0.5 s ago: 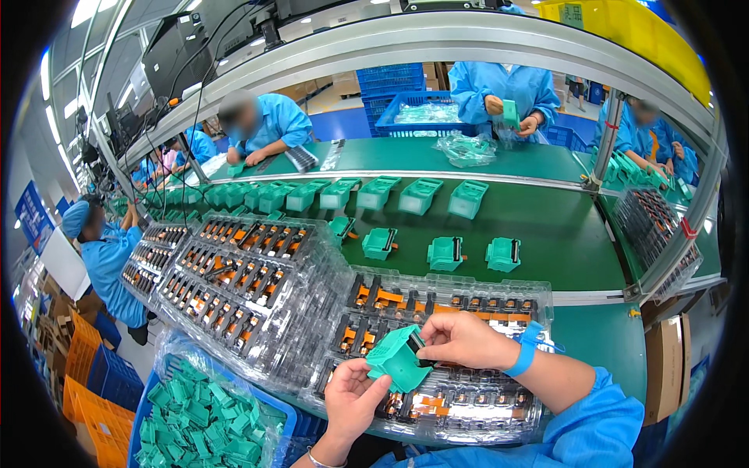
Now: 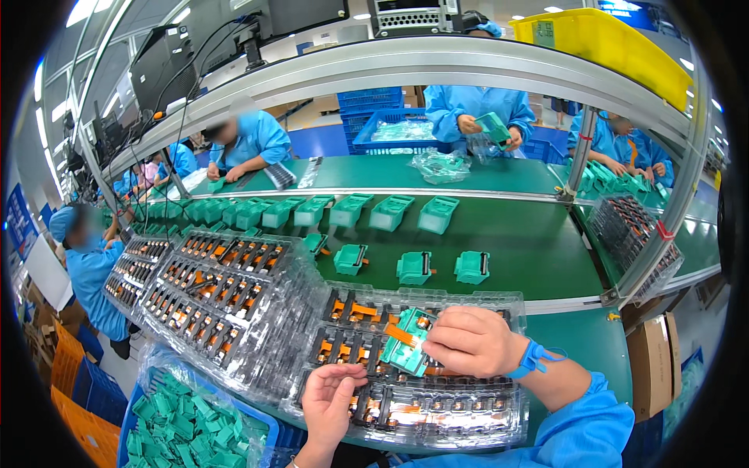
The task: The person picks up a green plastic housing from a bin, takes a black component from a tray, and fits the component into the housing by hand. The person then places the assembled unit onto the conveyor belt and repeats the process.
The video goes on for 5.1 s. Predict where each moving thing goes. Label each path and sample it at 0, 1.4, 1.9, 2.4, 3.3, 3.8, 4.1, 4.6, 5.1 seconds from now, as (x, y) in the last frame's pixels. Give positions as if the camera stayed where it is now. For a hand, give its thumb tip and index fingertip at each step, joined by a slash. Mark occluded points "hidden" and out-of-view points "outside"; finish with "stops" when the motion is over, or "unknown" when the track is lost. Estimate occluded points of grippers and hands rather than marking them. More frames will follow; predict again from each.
green plastic housing: (408, 342) (475, 274) stops
black component with orange ribbon: (421, 339) (488, 270) stops
green plastic housing: hidden hidden hidden hidden (281, 431) (344, 359) (349, 360) (352, 369) (355, 374)
black component with orange ribbon: hidden hidden (325, 373) (307, 369) (344, 344) (369, 342) (369, 342) (367, 352) (371, 362)
left hand: (349, 379)/(345, 369) (198, 447)/(187, 438) (192, 465)/(178, 456) (214, 400)/(191, 398) (255, 442)/(247, 419) (343, 374)/(326, 366) (346, 375)/(329, 367) (349, 382)/(333, 373) (350, 388)/(333, 378)
right hand: (440, 353)/(431, 345) (388, 363)/(382, 354) (373, 358)/(384, 350) (375, 351)/(382, 334) (378, 345)/(373, 331) (383, 348)/(381, 331) (382, 351)/(382, 337) (377, 357)/(379, 346) (379, 371)/(386, 363)

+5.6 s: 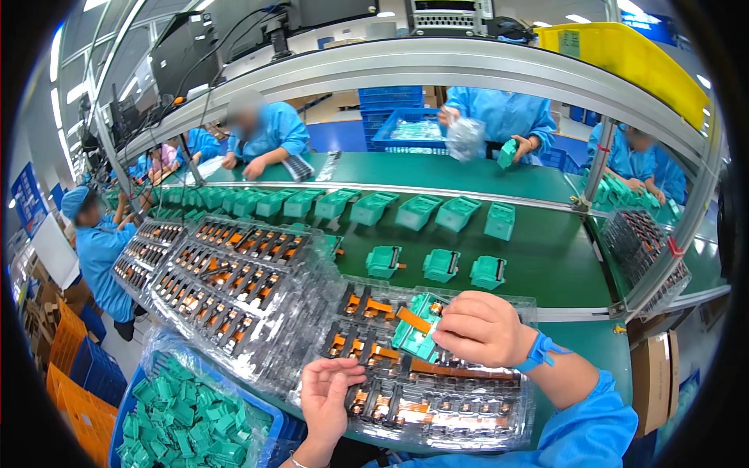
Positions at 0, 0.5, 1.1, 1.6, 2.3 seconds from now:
green plastic housing: (420, 328) (522, 258) (502, 272) stops
black component with orange ribbon: (434, 326) (537, 258) (517, 270) stops
left hand: (341, 373)/(334, 363) (305, 429)/(287, 409) (194, 402)/(187, 396) (214, 371)/(201, 371) (161, 417)/(155, 404)
right hand: (448, 338)/(441, 333) (536, 256)/(540, 255) (532, 241)/(535, 239) (467, 337)/(463, 329) (362, 324)/(363, 307)

